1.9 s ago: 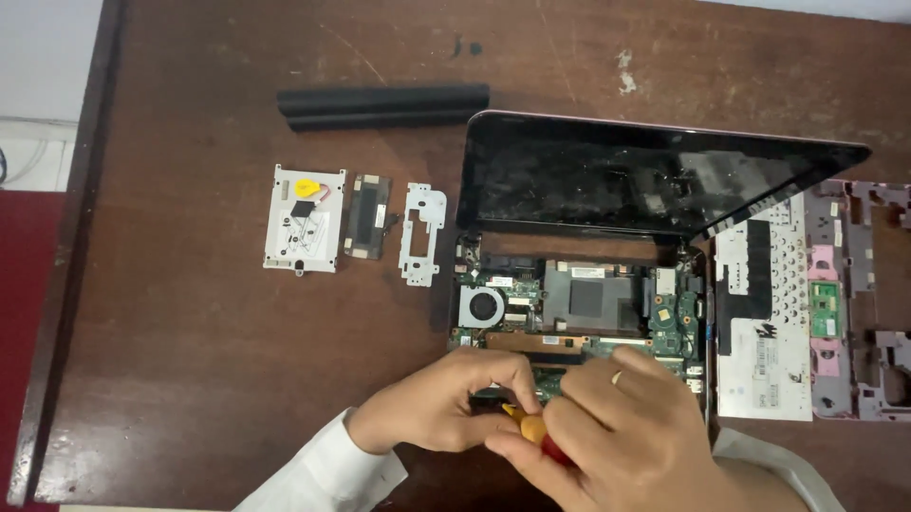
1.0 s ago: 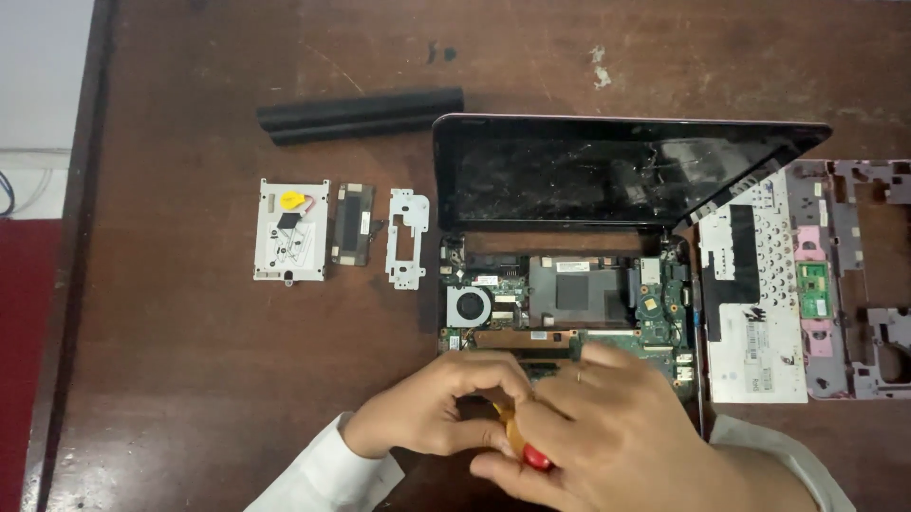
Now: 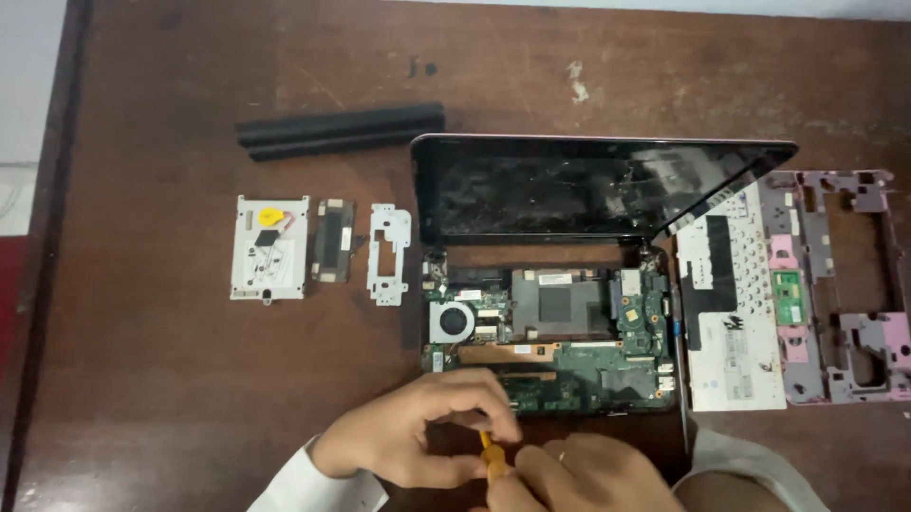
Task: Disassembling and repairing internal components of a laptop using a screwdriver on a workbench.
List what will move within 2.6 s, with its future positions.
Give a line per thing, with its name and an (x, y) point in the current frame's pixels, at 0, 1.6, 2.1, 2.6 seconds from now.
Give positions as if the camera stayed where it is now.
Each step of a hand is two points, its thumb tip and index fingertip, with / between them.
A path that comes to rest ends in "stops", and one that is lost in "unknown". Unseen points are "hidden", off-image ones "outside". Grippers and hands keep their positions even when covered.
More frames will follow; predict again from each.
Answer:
yellow screwdriver with red cap: (494, 459) hidden hidden (648, 419)
left hand: (491, 464)/(514, 438) (507, 425)/(514, 405) (503, 420)/(514, 407) (496, 441)/(502, 403)

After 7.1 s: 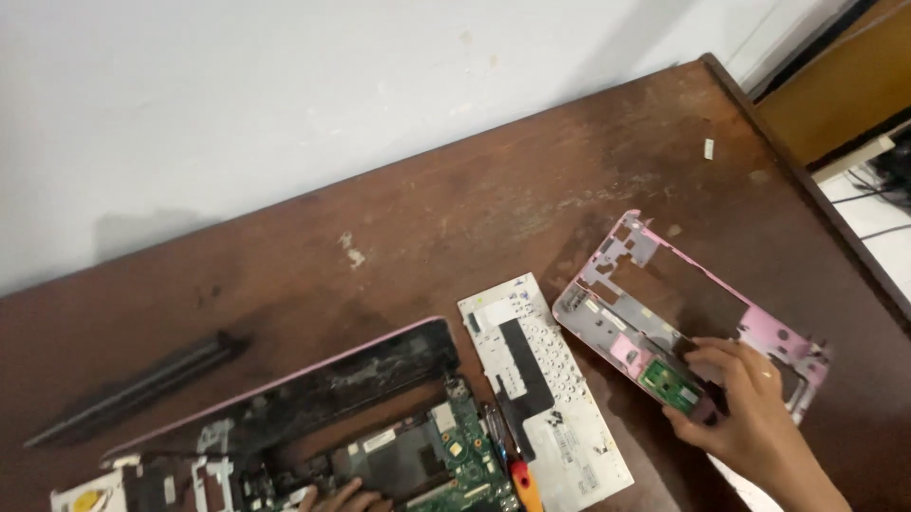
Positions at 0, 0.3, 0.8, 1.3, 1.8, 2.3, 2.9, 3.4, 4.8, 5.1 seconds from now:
pink laptop palmrest frame: (690, 327) (658, 408) (522, 451) (403, 491) (415, 484) (393, 496) outside stops
silver metal touchpad bracket: (212, 481) (212, 481) (212, 481) (212, 481) (212, 481) (212, 481) (212, 481) (212, 481) outside outside
left hand: outside/(394, 499) outside/(400, 497) outside outside outside outside outside outside/(162, 488) outside/(191, 477) outside
right hand: (667, 419)/(689, 360) (712, 494)/(679, 445) (576, 484)/(552, 482) outside outside/(436, 509) outside outside (721, 374)/(728, 389) (661, 374)/(662, 390) (662, 372)/(676, 406)

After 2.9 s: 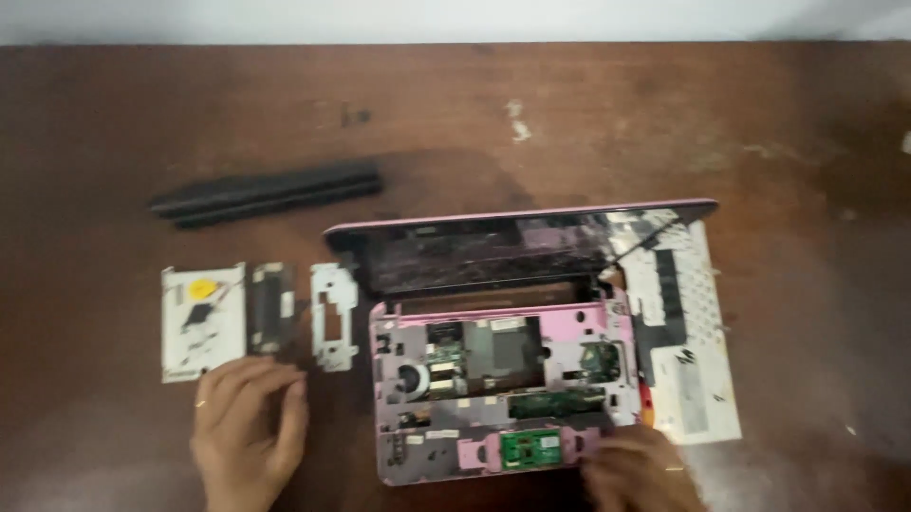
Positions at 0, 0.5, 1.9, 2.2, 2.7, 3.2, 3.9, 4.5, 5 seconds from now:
silver metal touchpad bracket: (333, 317) (333, 317) (331, 356) (332, 424) (455, 437) (543, 472) (531, 448) (534, 465) (540, 464)
left hand: (293, 379)/(299, 377) (338, 399)/(315, 299) (325, 339)/(349, 297) (311, 426)/(342, 397) (410, 454)/(405, 425) (509, 485)/(504, 461) (481, 472)/(485, 420) (484, 493)/(485, 455) (494, 493)/(493, 454)
right hand: (595, 477)/(593, 452) (842, 363)/(833, 379) (774, 347)/(769, 363) (780, 346)/(782, 380) (783, 346)/(785, 379) (781, 349)/(778, 360) (597, 490)/(603, 436) (576, 481)/(579, 438) (587, 479)/(585, 433)

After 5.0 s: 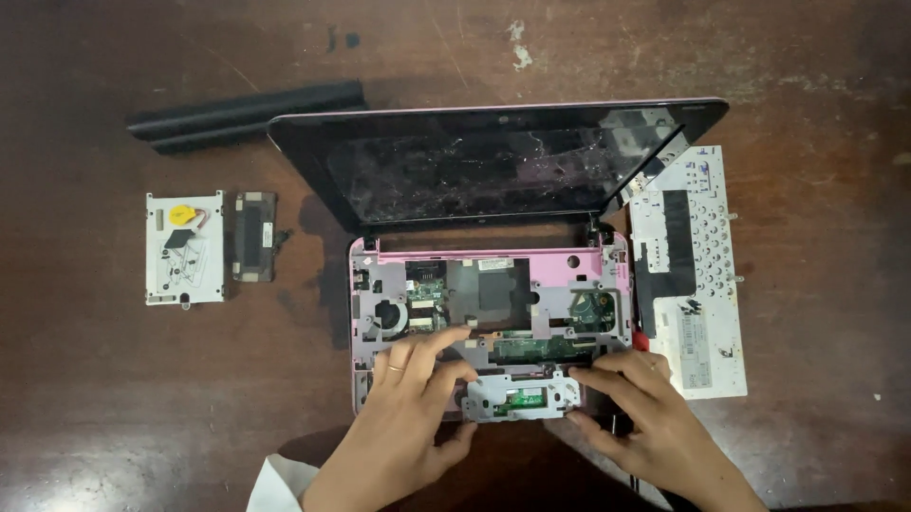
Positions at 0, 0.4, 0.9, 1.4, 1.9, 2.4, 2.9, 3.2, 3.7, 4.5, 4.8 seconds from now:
yellow screwdriver with red cap: (641, 344) (641, 344) (641, 344) (641, 344) (641, 344) (641, 344) (641, 344) (641, 344) (664, 381) (736, 412) (698, 420)
left hand: (471, 424)/(471, 384) (476, 420)/(476, 380) (461, 421)/(462, 378) (461, 416)/(458, 373) (461, 411)/(458, 369) (462, 412)/(458, 376) (460, 409)/(459, 367) (437, 391)/(437, 370) (377, 381)/(369, 351) (403, 368)/(401, 376) (419, 380)/(414, 372)
right hand: (572, 419)/(572, 372) (576, 421)/(576, 382) (564, 415)/(563, 378) (559, 411)/(561, 369) (561, 412)/(559, 370) (561, 411)/(558, 370) (566, 406)/(566, 366) (668, 360)/(672, 330) (661, 408)/(663, 316) (745, 331)/(806, 321) (671, 425)/(742, 397)

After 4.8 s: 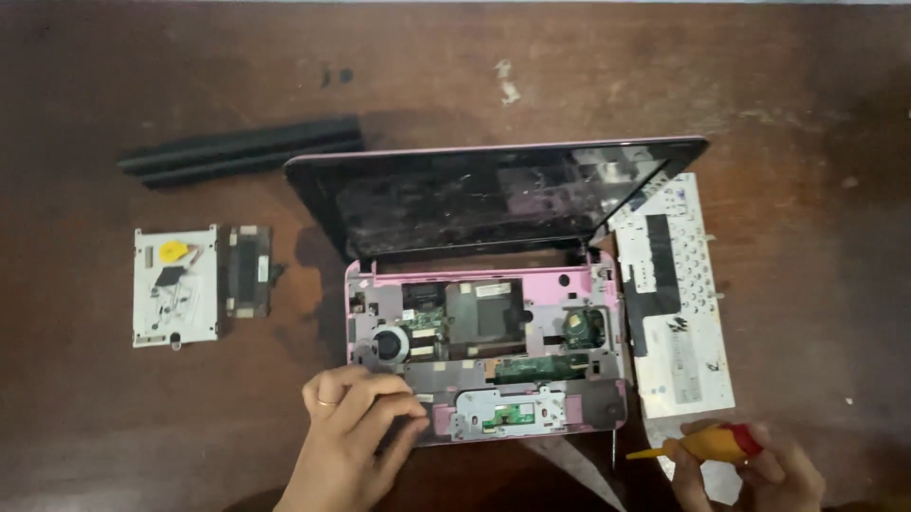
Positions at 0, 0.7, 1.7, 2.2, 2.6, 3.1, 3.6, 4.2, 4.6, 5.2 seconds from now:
yellow screwdriver with red cap: (697, 447) (645, 391) (661, 427) (637, 425) (566, 443) (575, 441) (653, 425) (635, 417) (617, 421) (590, 422)
left hand: (423, 421)/(419, 414) (512, 422)/(512, 425) (500, 411)/(505, 408) (489, 400)/(496, 391) (486, 383)/(492, 374) (484, 389)/(493, 378) (502, 405)/(507, 396) (550, 440)/(522, 406) (542, 435)/(524, 405) (550, 436)/(521, 406)
right hand: (671, 452)/(736, 422) (656, 393)/(710, 378) (652, 435)/(736, 425) (712, 436)/(636, 402) (593, 463)/(568, 425) (603, 453)/(574, 421) (661, 428)/(744, 416) (612, 424)/(681, 406) (599, 429)/(643, 424) (571, 447)/(616, 428)

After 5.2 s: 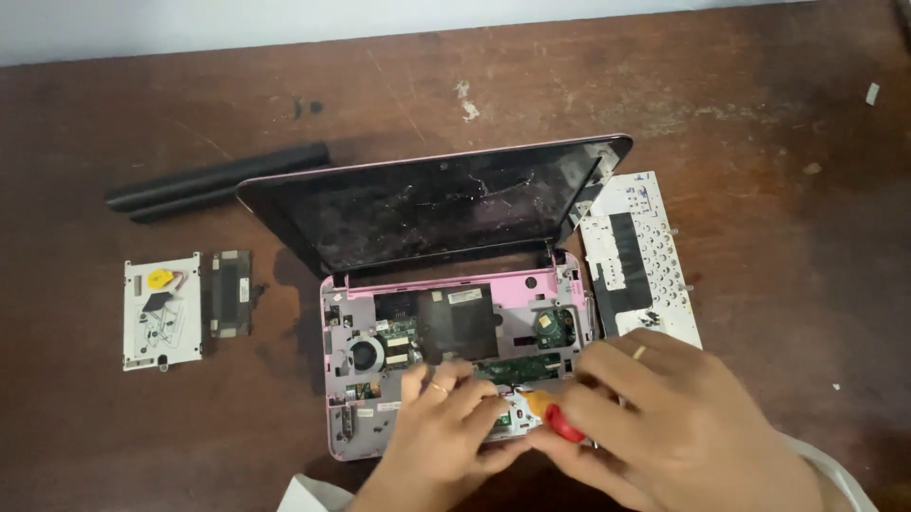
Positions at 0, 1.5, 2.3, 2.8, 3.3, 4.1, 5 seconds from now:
yellow screwdriver with red cap: (545, 408) (568, 426) (564, 430) (560, 426) (557, 425) (553, 422) (537, 410)
left hand: (528, 433)/(498, 406) (559, 439)/(583, 409) (560, 444)/(562, 428) (555, 455)/(589, 403) (553, 437)/(567, 428) (551, 431)/(570, 402) (501, 453)/(485, 359)
right hand: (530, 435)/(572, 413) (567, 507)/(583, 412) (564, 502)/(567, 399) (560, 474)/(562, 428) (573, 493)/(525, 417) (524, 455)/(560, 412) (577, 446)/(543, 440)

